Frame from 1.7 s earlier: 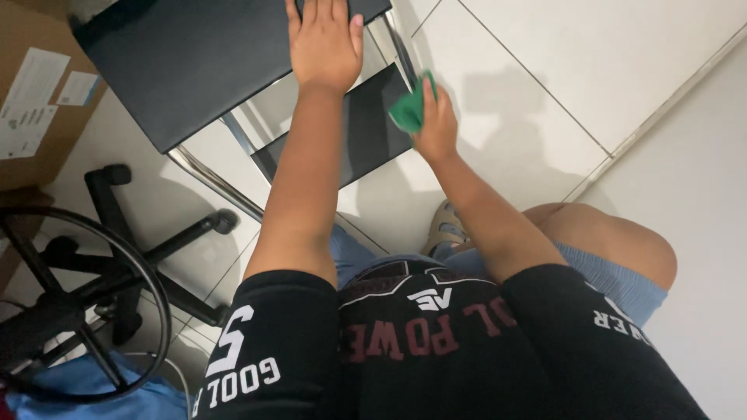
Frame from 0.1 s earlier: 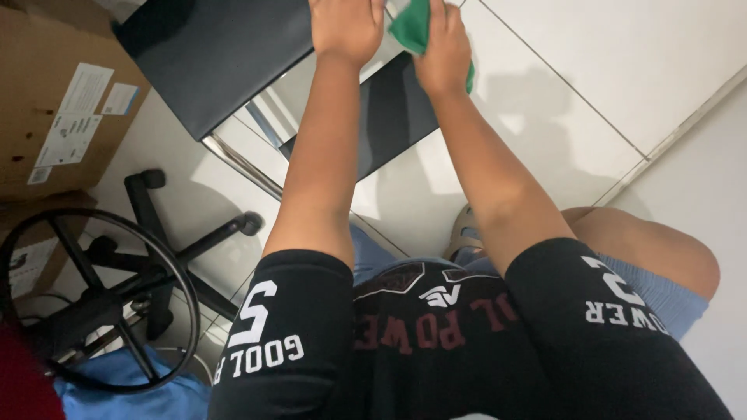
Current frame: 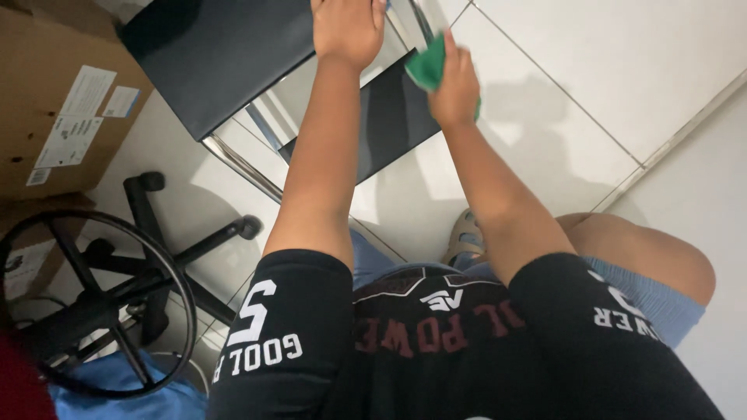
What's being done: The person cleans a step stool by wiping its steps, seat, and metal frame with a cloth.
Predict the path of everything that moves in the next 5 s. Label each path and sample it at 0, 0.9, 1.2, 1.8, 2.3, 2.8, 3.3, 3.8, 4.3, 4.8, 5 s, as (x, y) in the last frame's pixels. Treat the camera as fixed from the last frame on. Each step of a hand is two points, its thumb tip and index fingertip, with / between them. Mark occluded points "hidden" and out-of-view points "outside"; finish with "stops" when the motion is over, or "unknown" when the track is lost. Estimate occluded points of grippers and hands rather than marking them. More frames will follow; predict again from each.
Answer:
green cleaning cloth: (430, 66) (432, 55) (450, 124) (400, 5) outside (395, 4) outside (406, 77) (426, 111) (405, 44) (401, 59)
right hand: (435, 75)/(449, 28) (434, 69)/(450, 20) (443, 132)/(462, 104) outside outside outside outside (405, 45)/(415, 7) (422, 120)/(438, 80) (393, 55)/outside (394, 68)/(415, 15)

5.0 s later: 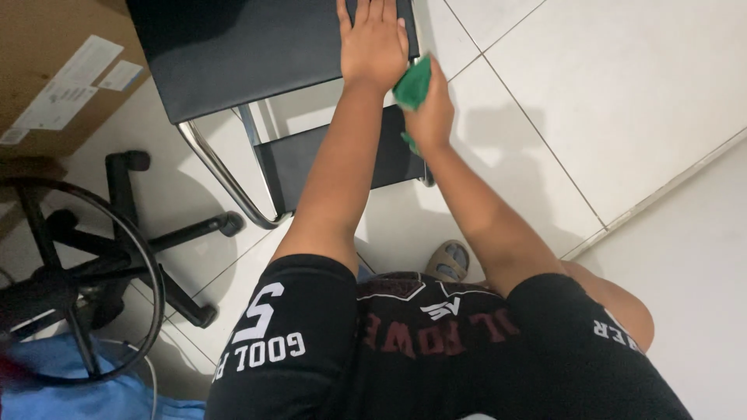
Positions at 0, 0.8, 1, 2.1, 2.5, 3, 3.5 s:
green cleaning cloth: (413, 89) (431, 71) outside (424, 58) (424, 120) (440, 162) (432, 54)
left hand: (400, 23)/outside (406, 21)/outside (407, 26)/outside (406, 39)/outside (406, 27)/outside (289, 112)/(259, 67) (254, 121)/(224, 76)
right hand: (405, 95)/(433, 56) (435, 28)/(434, 21) outside outside/(417, 19) (423, 95)/(436, 76) (436, 146)/(457, 126) (429, 56)/(460, 7)

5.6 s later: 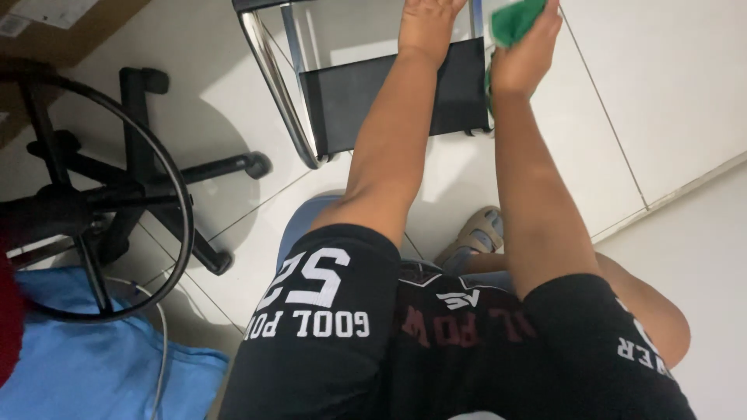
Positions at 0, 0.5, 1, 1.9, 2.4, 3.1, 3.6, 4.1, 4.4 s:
green cleaning cloth: (512, 28) (508, 92) (501, 54) (496, 103) (476, 161) (460, 66) (377, 97) (351, 79) (373, 83)
right hand: (507, 39)/outside (501, 90)/(543, 50) (497, 67)/(537, 27) (489, 67)/(510, 57) (460, 158)/(489, 133) (437, 54)/(464, 27) (358, 112)/(376, 67) (326, 77)/(333, 41) (352, 93)/(357, 53)

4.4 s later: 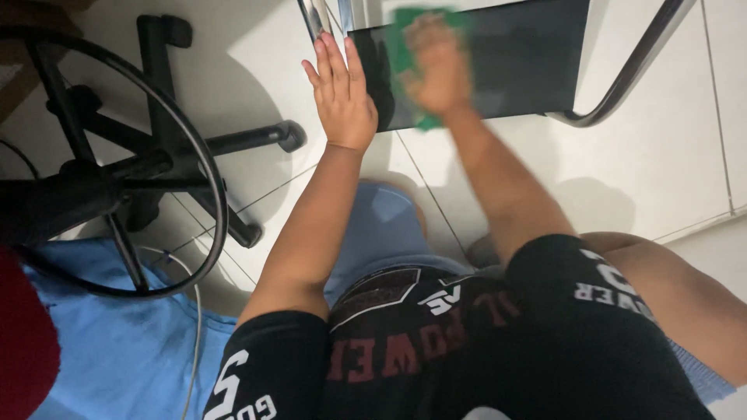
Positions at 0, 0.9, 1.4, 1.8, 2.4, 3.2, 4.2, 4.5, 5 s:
green cleaning cloth: (430, 64) (512, 78) (414, 117) (534, 56) (387, 85) (389, 63) (484, 84) (406, 76) (404, 107)
left hand: (352, 86)/(347, 40) (351, 81)/(351, 37) (355, 77)/(359, 35) (363, 78)/(360, 32) (359, 81)/(363, 37) (358, 79)/(362, 35) (359, 81)/(362, 34) (366, 81)/(364, 33) (366, 77)/(371, 38)
right hand: (404, 78)/(411, 28) (492, 77)/(518, 40) (399, 141)/(401, 103) (547, 22)/(566, 16) (356, 103)/(350, 59) (365, 73)/(364, 25) (455, 88)/(487, 52) (372, 85)/(386, 36) (374, 127)/(370, 98)

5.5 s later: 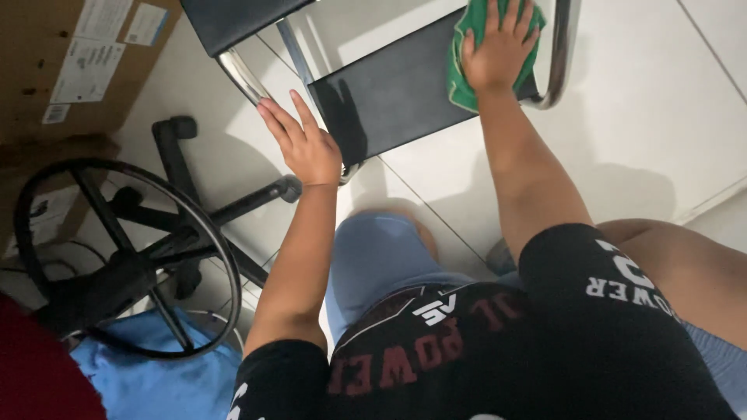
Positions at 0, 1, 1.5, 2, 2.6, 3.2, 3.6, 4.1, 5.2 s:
green cleaning cloth: (490, 52) (483, 75) (479, 151) (496, 1) (552, 156) (360, 91) (350, 119) (377, 138) (401, 76)
left hand: (307, 128)/(292, 92) (305, 131)/(291, 96) (298, 134)/(287, 96) (299, 133)/(282, 94) (293, 129)/(266, 96) (293, 119)/(256, 102) (272, 131)/(238, 121) (269, 129)/(232, 114) (329, 127)/(311, 85)
right hand: (469, 33)/outside (451, 88)/(462, 48) (476, 113)/(473, 97) outside (536, 146)/(527, 121) (348, 113)/(324, 88) (346, 110)/(329, 101) (372, 162)/(355, 156) (381, 102)/(370, 62)

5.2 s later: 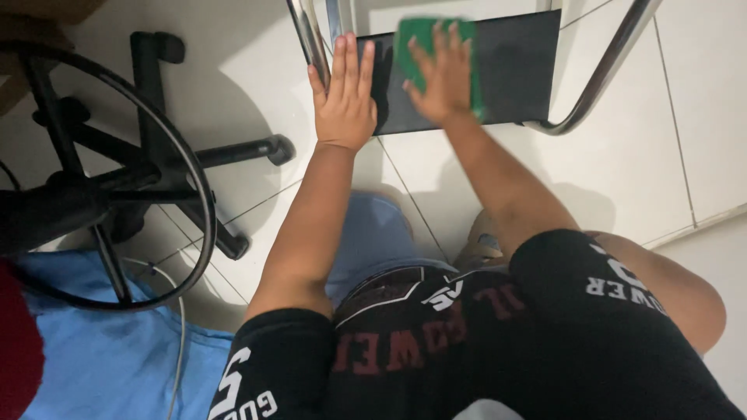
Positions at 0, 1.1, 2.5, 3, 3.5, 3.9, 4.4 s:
green cleaning cloth: (438, 64) (496, 45) (474, 56) (415, 110) (407, 103) (400, 98) (510, 117)
right hand: (410, 85)/(412, 42) (489, 64)/(491, 38) (452, 87)/(453, 60) (380, 122)/(378, 89) unknown

